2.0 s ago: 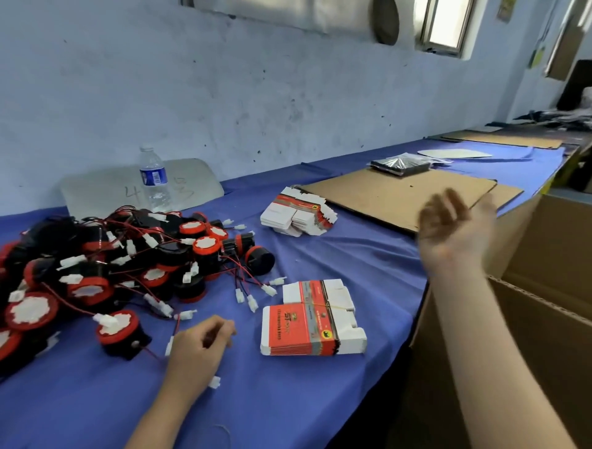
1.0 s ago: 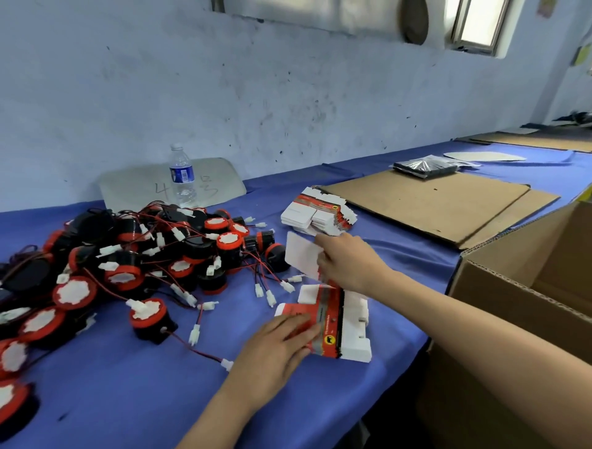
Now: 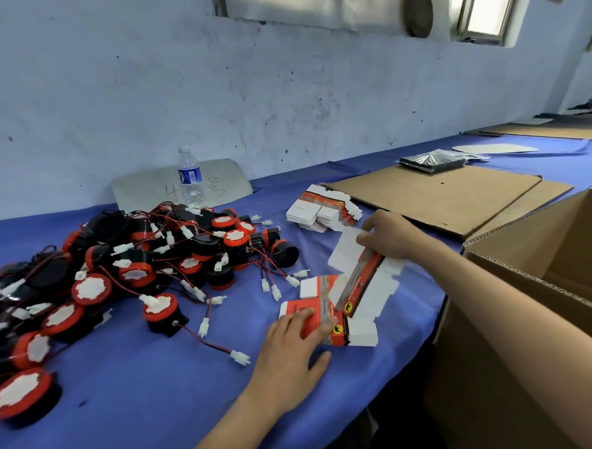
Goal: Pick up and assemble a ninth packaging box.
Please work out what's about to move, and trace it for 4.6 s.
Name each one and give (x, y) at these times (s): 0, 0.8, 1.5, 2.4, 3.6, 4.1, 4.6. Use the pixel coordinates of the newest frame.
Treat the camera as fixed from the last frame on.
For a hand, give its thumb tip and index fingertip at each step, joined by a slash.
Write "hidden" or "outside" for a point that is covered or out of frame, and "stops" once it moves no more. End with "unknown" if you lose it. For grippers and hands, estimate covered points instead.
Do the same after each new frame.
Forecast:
red and white packaging box: (364, 276) (153, 302) (205, 318) (197, 318) (186, 342) (183, 347) (187, 323)
left hand: (327, 347)/(334, 314) (178, 309)/(136, 286) (212, 335)/(179, 281) (174, 322)/(169, 299) (148, 318)/(172, 302) (141, 313)/(172, 301) (144, 305)/(151, 298)
right hand: (362, 237)/(372, 245) (159, 306)/(150, 285) (213, 297)/(203, 294) (211, 303)/(211, 276) (199, 302)/(191, 316) (183, 338)/(174, 302) (197, 314)/(191, 286)

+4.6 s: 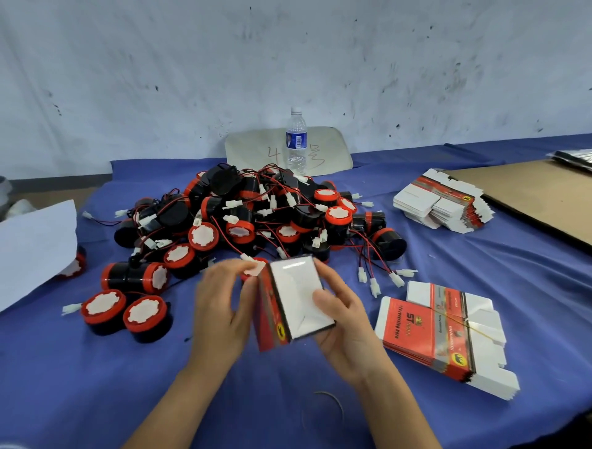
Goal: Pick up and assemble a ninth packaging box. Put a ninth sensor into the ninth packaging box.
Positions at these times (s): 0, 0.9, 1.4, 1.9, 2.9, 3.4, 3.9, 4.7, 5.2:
red and white packaging box: (291, 302) (283, 297) (285, 321) (288, 310) (295, 313) (294, 303) (300, 302) stops
red and black wired sensor: (147, 318) (247, 287) (277, 299) (279, 325) (286, 325) (291, 317) (302, 311) (295, 315) (299, 317)
left hand: (253, 270)/(257, 262) (262, 291)/(237, 246) (293, 306)/(279, 266) (302, 322)/(300, 305) (316, 341)/(301, 319) (322, 330)/(307, 294) (323, 331)/(311, 302) (321, 325)/(291, 320) (322, 327)/(298, 318)
right hand: (305, 296)/(300, 262) (240, 343)/(239, 341) (302, 296)/(302, 273) (303, 294)/(313, 262) (330, 284)/(339, 266) (308, 315)/(299, 305) (319, 286)/(319, 274) (327, 287)/(323, 275) (329, 327)/(330, 321)

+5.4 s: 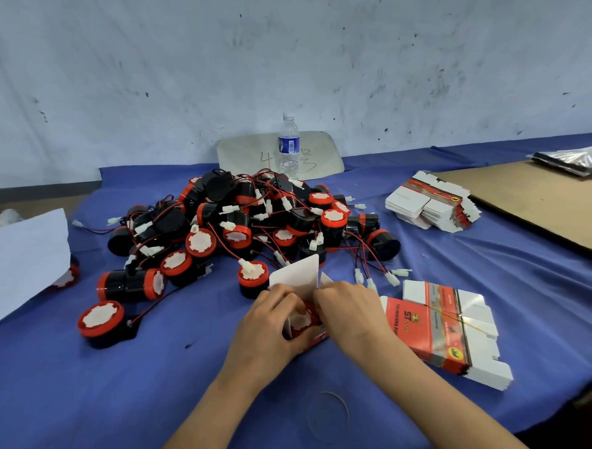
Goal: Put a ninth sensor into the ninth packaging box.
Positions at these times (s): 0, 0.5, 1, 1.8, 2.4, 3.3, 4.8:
left hand: (326, 329)/(304, 315) (325, 328)/(312, 306) (314, 320)/(291, 263) (305, 316)/(301, 274) (310, 323)/(321, 294) (287, 315)/(285, 307) (279, 325)/(284, 299)
right hand: (332, 299)/(328, 307) (318, 304)/(312, 307) (322, 306)/(337, 249) (309, 299)/(310, 297) (316, 264)/(324, 237) (294, 297)/(289, 286) (307, 322)/(288, 297)

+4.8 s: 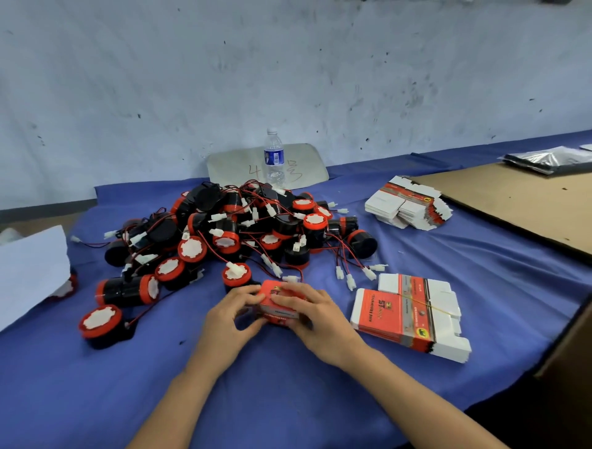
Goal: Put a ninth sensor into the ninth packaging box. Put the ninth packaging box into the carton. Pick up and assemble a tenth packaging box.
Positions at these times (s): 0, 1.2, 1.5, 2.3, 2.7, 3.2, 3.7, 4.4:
red and white packaging box: (280, 304) outside hidden hidden hidden hidden hidden hidden
red and white packaging box: (411, 313) (411, 313) (411, 313) (401, 300) (407, 280) (450, 262) (472, 295) (291, 265)
left hand: (265, 320)/(268, 295) (296, 314)/(297, 289) (294, 319)/(297, 287) (306, 320)/(319, 314) (417, 403)/(425, 361) (460, 447)/(438, 369) (417, 318)/(428, 307) (278, 273)/(288, 268)
right hand: (290, 315)/(272, 293) outside (591, 211)/(574, 206) (406, 316)/(388, 299) (413, 287)/(401, 270) (468, 246)/(454, 257) (486, 267)/(467, 266) (292, 262)/(313, 227)

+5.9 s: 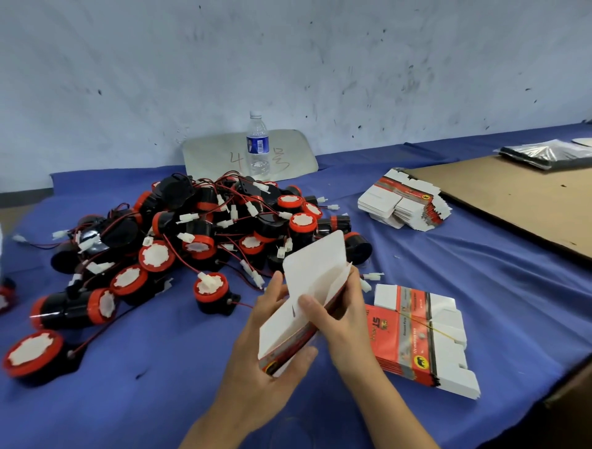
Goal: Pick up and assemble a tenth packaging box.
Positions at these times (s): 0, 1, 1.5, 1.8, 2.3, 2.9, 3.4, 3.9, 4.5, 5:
red and white packaging box: (303, 310) (287, 311) (296, 317) (276, 301) (286, 305) (291, 314) (266, 315) (283, 335) (283, 340) (282, 357)
left hand: (313, 343)/(276, 273) (248, 289)/(242, 257) (303, 343)/(277, 279) (281, 328)/(260, 279) (292, 336)/(269, 285) (270, 316)/(276, 287) (249, 305)/(254, 278) (268, 305)/(270, 282) (266, 310)/(255, 290) (262, 305)/(270, 295)
right hand: (299, 303)/(318, 263) (307, 284)/(309, 254) (317, 277)/(289, 283) (312, 288)/(292, 266) (303, 291)/(295, 276) (314, 300)/(310, 284) (264, 326)/(273, 297) (302, 296)/(290, 297) (293, 296)/(283, 308) (281, 323)/(271, 295)

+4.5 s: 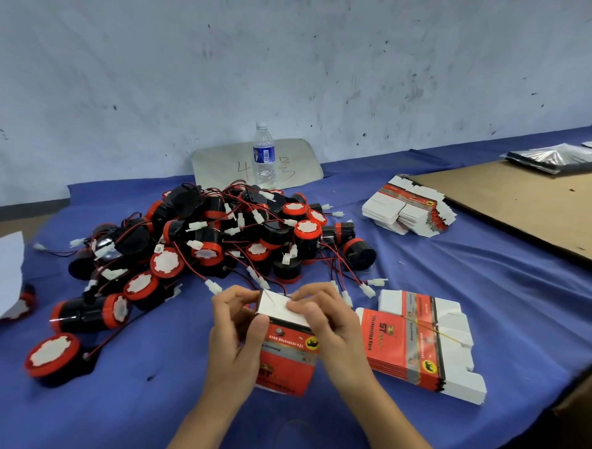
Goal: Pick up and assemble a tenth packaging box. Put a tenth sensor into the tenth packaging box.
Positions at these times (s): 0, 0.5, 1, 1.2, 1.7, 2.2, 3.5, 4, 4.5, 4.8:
red and white packaging box: (287, 343) (286, 359) (284, 362) (283, 361) (287, 349) (296, 326) (268, 309) (266, 309) (267, 303) (278, 302)
red and black wired sensor: (223, 305) (223, 305) (223, 305) (223, 305) (223, 305) (227, 322) (234, 319) (260, 320) (262, 325) (273, 321)
left hand: (270, 313)/(260, 294) (267, 309)/(274, 299) (267, 313)/(277, 300) (267, 312)/(278, 298) (272, 327)/(271, 277) (232, 301)/(230, 266) (257, 319)/(217, 290) (282, 330)/(252, 304) (280, 325)/(262, 298) (288, 330)/(276, 291)
right hand: (297, 300)/(287, 312) (285, 326)/(275, 300) (287, 333)/(277, 300) (284, 333)/(275, 300) (307, 300)/(281, 289) (310, 295)/(302, 289) (299, 309)/(294, 310) (302, 311)/(296, 276) (302, 312)/(298, 305) (296, 319)/(275, 295)

